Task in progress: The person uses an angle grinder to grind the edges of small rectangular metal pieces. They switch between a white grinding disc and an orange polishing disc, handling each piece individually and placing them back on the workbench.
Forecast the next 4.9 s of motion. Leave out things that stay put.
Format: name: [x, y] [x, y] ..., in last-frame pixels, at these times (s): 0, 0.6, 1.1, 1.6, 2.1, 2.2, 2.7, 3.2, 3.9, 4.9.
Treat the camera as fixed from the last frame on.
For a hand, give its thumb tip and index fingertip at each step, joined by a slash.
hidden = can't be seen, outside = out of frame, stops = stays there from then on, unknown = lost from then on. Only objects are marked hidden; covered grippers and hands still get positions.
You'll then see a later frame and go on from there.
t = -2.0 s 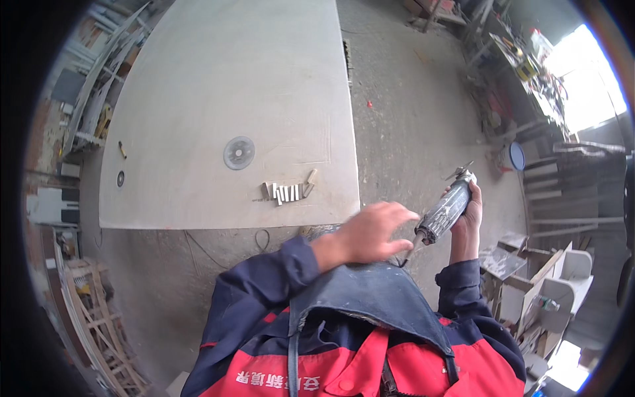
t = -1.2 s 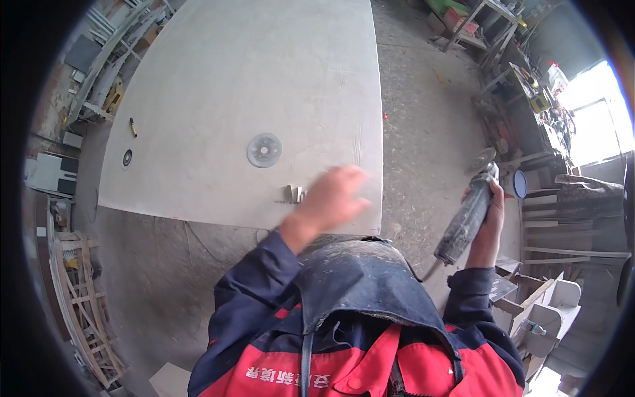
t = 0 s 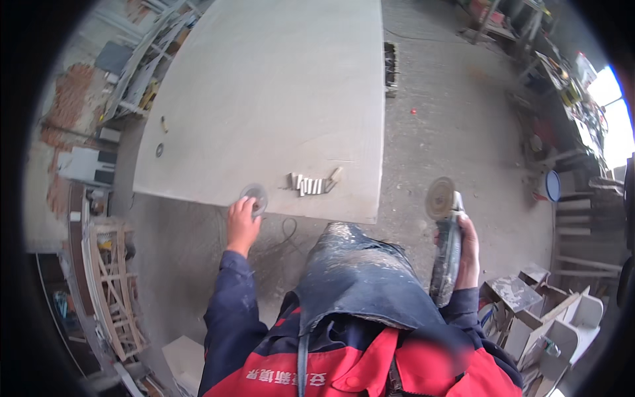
angle grinder: [446, 248] [413, 194] [405, 184] [432, 194] [406, 195] [404, 198] [399, 193] [375, 138] [392, 158] [383, 164]
gray grinding disc: [254, 198] [260, 195] [260, 193] [262, 187] hidden hidden hidden [254, 179] [254, 179] hidden
yellow-brown cutting disc: [440, 198] [396, 161] [394, 161] [411, 156] hidden hidden hidden [339, 74] [372, 102] [336, 100]
grinder lock nut: hidden hidden hidden hidden hidden hidden hidden hidden [371, 101] [333, 100]
left hand: [259, 218]/[255, 199] [263, 223]/[258, 200] [267, 218]/[264, 199] [277, 216]/[268, 188] [378, 184]/[399, 139] [382, 187]/[408, 147] [387, 157]/[401, 127] [351, 73]/[344, 55] [343, 113]/[345, 100] [344, 124]/[330, 88]
right hand: [463, 216]/[449, 207] [401, 181]/[422, 158] [401, 183]/[417, 158] [434, 164]/[433, 160] [409, 152]/[385, 155] [406, 150]/[382, 151] [398, 140]/[373, 142] [374, 102]/[371, 86] [397, 115]/[375, 119] [385, 124]/[364, 129]

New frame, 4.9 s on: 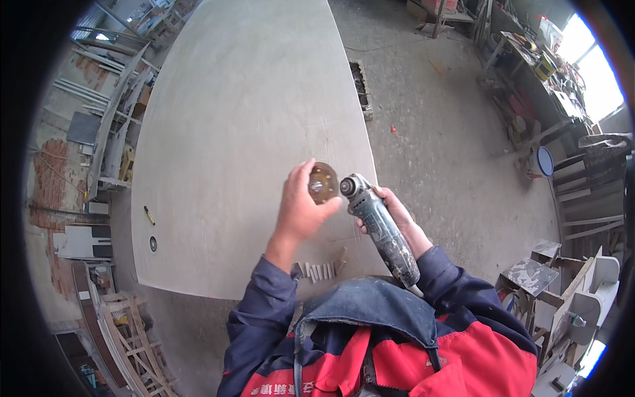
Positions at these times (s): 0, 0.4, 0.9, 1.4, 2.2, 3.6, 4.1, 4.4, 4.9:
angle grinder: [382, 230] [408, 235] [413, 243] [404, 253] [401, 270] [404, 257] [405, 265] [407, 269] [406, 257]
gray grinding disc: hidden hidden [267, 294] [285, 283] [360, 232] [375, 212] [372, 223] [375, 227] [375, 222]
yellow-brown cutting disc: [320, 184] [286, 201] stops
grinder lock nut: [317, 186] [283, 200] [287, 202] [287, 202] [287, 202] [291, 202] [362, 221] [374, 227] [374, 225]
left hand: [334, 202]/[309, 162] [290, 217]/[269, 190] [279, 304]/[271, 288] [276, 273]/[284, 268] [335, 224]/[342, 220] [295, 206]/[289, 200] [360, 228]/[359, 213] [368, 235]/[369, 221] [372, 238]/[375, 231]
right hand: [375, 187]/[354, 197] [413, 191]/[383, 201] [414, 198]/[382, 210] [401, 210]/[372, 226] [386, 220]/[359, 233] [404, 212]/[373, 219] [401, 216]/[372, 227] [402, 216]/[373, 229] [406, 213]/[376, 227]

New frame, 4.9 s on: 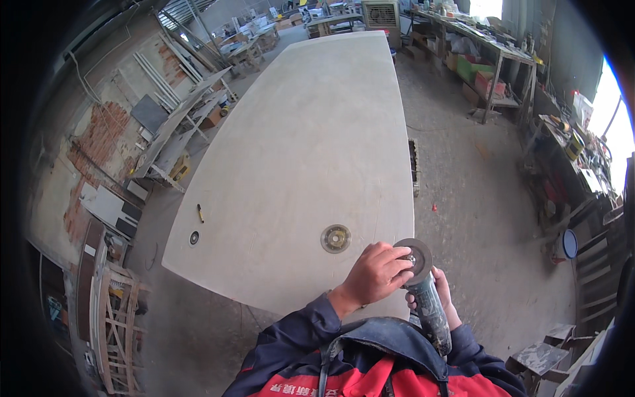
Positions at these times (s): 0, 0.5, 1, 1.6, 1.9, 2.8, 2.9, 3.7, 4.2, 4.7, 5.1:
angle grinder: [428, 303] [428, 307] [427, 313] [427, 312] [427, 311] [427, 302] [429, 300] [461, 257] [477, 276] [468, 296] [463, 291]
gray grinding disc: [410, 261] [410, 262] [406, 262] [405, 261] [405, 262] [398, 271] [402, 271] [478, 208] [484, 231] [470, 257] [457, 254]
grinder lock nut: [410, 260] [411, 260] [412, 261] [412, 260] [412, 259] hidden hidden [475, 207] [481, 231] hidden hidden
small rectangular metal piece: hidden hidden hidden hidden hidden hidden hidden hidden [379, 277] [375, 240] [375, 240]
left hand: [406, 271]/[410, 263] [403, 271]/[408, 263] [398, 270]/[408, 262] [397, 265]/[405, 250] [401, 265]/[408, 255] [392, 211]/[389, 241] [402, 209]/[397, 240] [429, 305]/[439, 264] [374, 286]/[370, 278] [365, 303]/[369, 297] [366, 270]/[371, 263]
right hand: [434, 266]/[407, 272] [434, 266]/[408, 272] [431, 268]/[407, 271] [432, 267]/[406, 271] [431, 267]/[407, 271] [424, 273]/[414, 263] [429, 272]/[414, 258] [480, 224]/[487, 218] [489, 245]/[498, 235] [473, 272]/[485, 259] [461, 274]/[475, 253]

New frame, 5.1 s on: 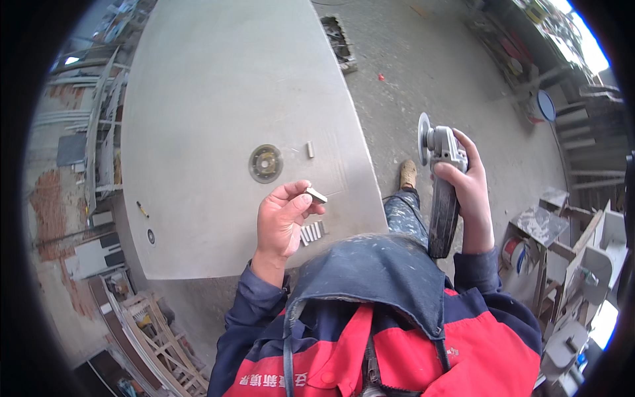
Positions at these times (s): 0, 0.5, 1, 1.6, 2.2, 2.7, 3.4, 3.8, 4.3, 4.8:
angle grinder: [444, 187] [388, 194] [365, 210] [372, 209] [361, 211] [380, 197] [411, 195] [405, 196] [383, 201] [362, 211]
gray grinding disc: [424, 139] [342, 188] [317, 210] [325, 208] [311, 212] [336, 193] [370, 174] [359, 183] [339, 196] [315, 214]
small rectangular metal piece: [316, 196] [289, 210] [292, 215] [293, 222] [287, 220] [287, 224] [331, 269] [326, 258] [292, 222] [290, 218]
left hand: [308, 199]/[312, 187] [278, 214]/[275, 200] [293, 223]/[288, 212] [288, 226]/[282, 217] [290, 226]/[285, 217] [276, 231]/[269, 214] [322, 272]/[332, 265] [318, 262]/[332, 252] [287, 228]/[283, 207] [291, 224]/[286, 210]
right hand: [437, 167]/[448, 132] [385, 227]/[377, 156] [369, 246]/[348, 175] [373, 244]/[356, 174] [368, 246]/[344, 172] [377, 230]/[366, 158] [404, 212]/[402, 148] [398, 223]/[394, 153] [378, 239]/[374, 161] [368, 249]/[345, 177]

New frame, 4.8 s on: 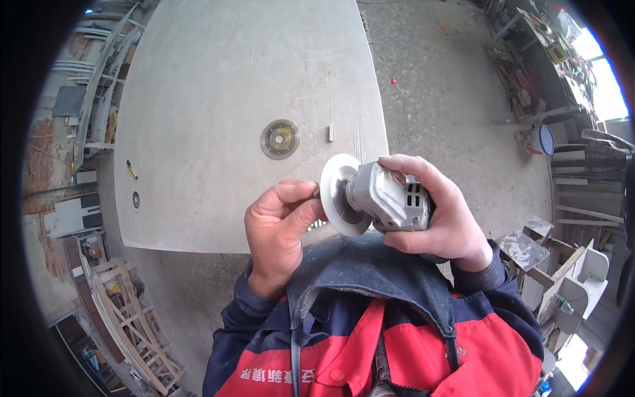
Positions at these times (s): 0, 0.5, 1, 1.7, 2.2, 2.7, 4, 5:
angle grinder: [393, 198] [398, 196] [399, 191] [417, 193] [423, 195] [422, 197] [381, 197] [377, 196]
gray grinding disc: [344, 195] [352, 191] [354, 185] [378, 178] [389, 177] [386, 181] [336, 194] [331, 193]
small rectangular metal piece: [317, 195] [322, 198] [324, 198] [274, 187] [277, 192] stops
small rectangular metal piece: [293, 215] [293, 215] [293, 215] [293, 215] [293, 215] [292, 217] [307, 200] [306, 205]
left hand: [316, 201]/[312, 186] [316, 204]/[312, 190] [312, 202]/[308, 188] [272, 184]/[272, 179] [292, 224]/[286, 203] [292, 217]/[287, 210] [305, 209]/[301, 191] [309, 210]/[304, 193]
right hand: [391, 238]/[382, 163] [394, 232]/[388, 160] [396, 228]/[390, 153] [410, 214]/[410, 155] [417, 214]/[420, 156] [414, 220]/[417, 158] [382, 233]/[372, 163] [382, 232]/[368, 159]

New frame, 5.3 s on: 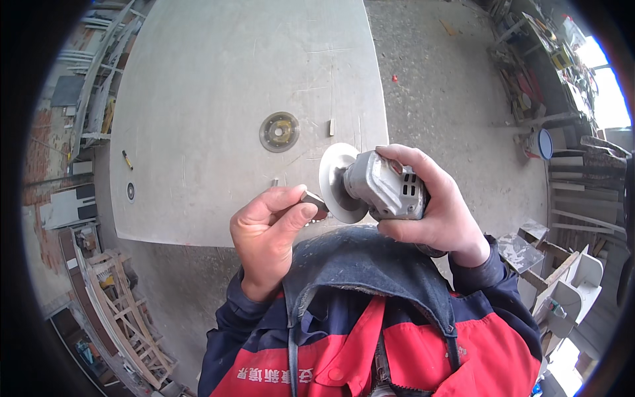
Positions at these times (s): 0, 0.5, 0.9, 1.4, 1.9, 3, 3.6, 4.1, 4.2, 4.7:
angle grinder: [389, 189] [419, 181] [463, 178] [490, 201] [483, 243] [405, 300] [448, 254] [438, 206] [431, 193] [418, 174]
gray grinding disc: [343, 183] [378, 158] [452, 121] [514, 142] [502, 194] [454, 240] [455, 191] [401, 164] [394, 152] [378, 133]
silver grinding wheel: [130, 191] [130, 191] [130, 191] [130, 191] [130, 191] [154, 212] [236, 218] [354, 180] [354, 177] [359, 173]
grinder lock nut: hidden hidden hidden hidden hidden [454, 238] [453, 190] hidden hidden hidden
small rectangular metal piece: [315, 200] [320, 188] [322, 174] [320, 171] [320, 171] [320, 171] [320, 171] [320, 171] [320, 171] hidden
left hand: [307, 208]/[302, 190] [310, 187]/[310, 174] [320, 170]/[318, 163] [431, 273]/[449, 237] [430, 316]/[441, 298] [181, 240]/[166, 216] [219, 224]/[215, 214] [335, 178]/[334, 170] [336, 176]/[332, 167] [325, 178]/[324, 167]
right hand: [388, 224]/[380, 152] [411, 198]/[414, 136] [468, 160]/[481, 122] [524, 170]/[511, 160] [513, 221]/[499, 209] [458, 284]/[444, 260] [478, 212]/[454, 197] [430, 165]/[414, 159] [423, 154]/[407, 149] [405, 132]/[396, 129]

